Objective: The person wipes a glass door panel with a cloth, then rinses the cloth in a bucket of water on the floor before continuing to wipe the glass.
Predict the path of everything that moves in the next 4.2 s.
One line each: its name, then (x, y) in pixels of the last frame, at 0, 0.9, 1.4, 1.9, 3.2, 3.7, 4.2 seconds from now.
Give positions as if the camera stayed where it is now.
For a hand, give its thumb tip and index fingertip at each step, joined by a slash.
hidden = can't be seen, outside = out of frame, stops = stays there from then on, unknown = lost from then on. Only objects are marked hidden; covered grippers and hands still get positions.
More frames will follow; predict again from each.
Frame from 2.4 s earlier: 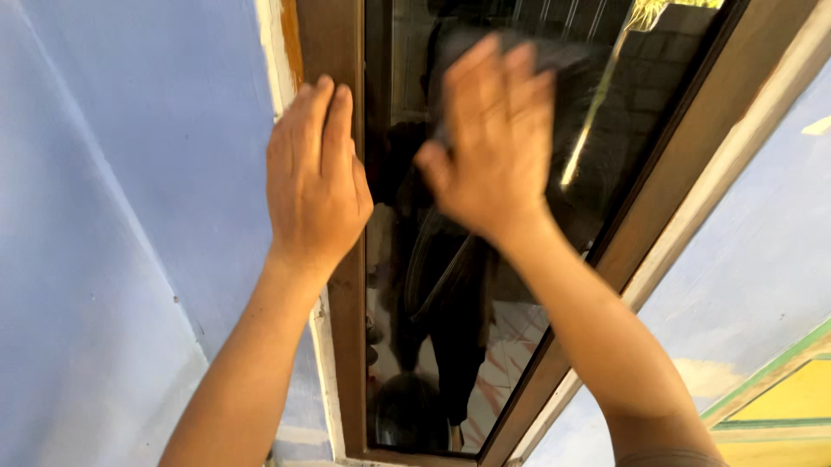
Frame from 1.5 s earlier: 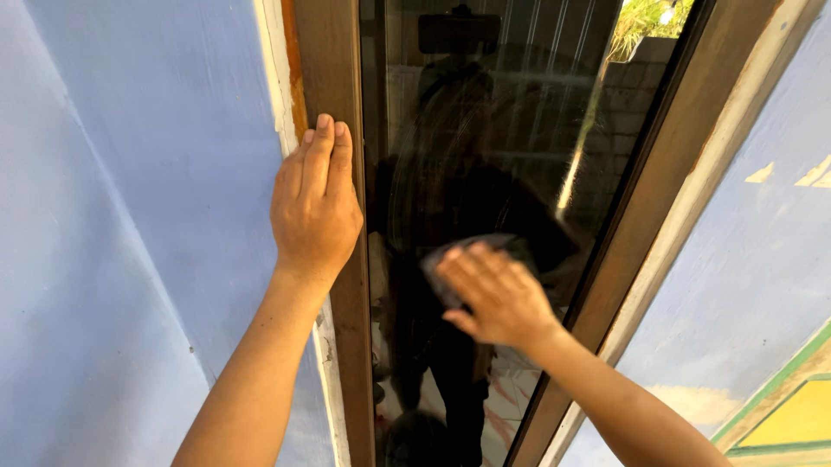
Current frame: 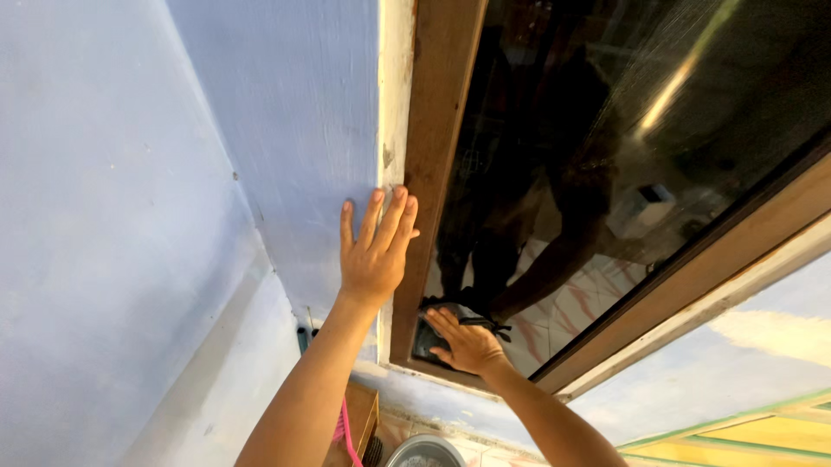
dark grey cloth: (454, 330) (512, 282) (627, 222) (543, 324) outside (616, 85) hidden
left hand: (416, 226)/(413, 196) (409, 232)/(405, 202) (404, 228)/(404, 201) (402, 228)/(403, 199) (494, 40)/outside (449, 43)/outside (445, 69)/(452, 2)
right hand: (432, 350)/(431, 314) (473, 309)/(487, 272) (544, 231)/(619, 192) (495, 327)/(542, 315) outside (525, 180)/(571, 45) outside

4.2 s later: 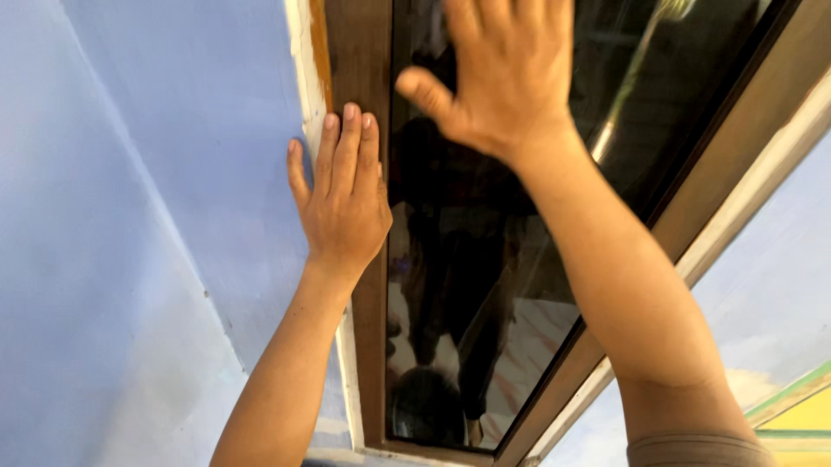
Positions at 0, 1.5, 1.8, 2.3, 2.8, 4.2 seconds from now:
dark grey cloth: hidden (515, 191) (440, 329) (442, 341) (558, 218) (585, 211)
left hand: (370, 162)/(365, 120) (371, 298)/(365, 278) (370, 301)/(365, 281) (369, 301)/(363, 281) (367, 302)/(362, 279) (381, 251)/(362, 216)
right hand: (388, 103)/outside (464, 240)/(481, 181) (420, 367)/(413, 330) (426, 375)/(408, 343) (504, 238)/(551, 201) (512, 223)/(586, 187)

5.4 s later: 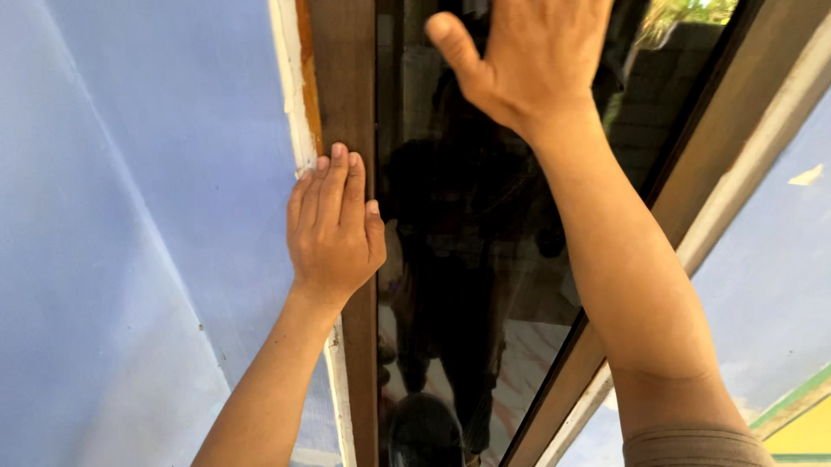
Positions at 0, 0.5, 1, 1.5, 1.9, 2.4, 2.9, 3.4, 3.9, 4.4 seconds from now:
dark grey cloth: hidden (438, 151) (420, 340) (426, 429) (432, 374) (468, 308) (465, 449) (529, 327) (487, 403) (477, 446)
left hand: (366, 198)/(355, 155) (364, 246)/(353, 208) (354, 349)/(356, 321) (362, 354)/(359, 332) (360, 355)/(361, 332) (363, 360)/(358, 334) (368, 359)/(363, 335) (368, 354)/(361, 330) (371, 358)/(357, 334) (373, 361)/(356, 335)

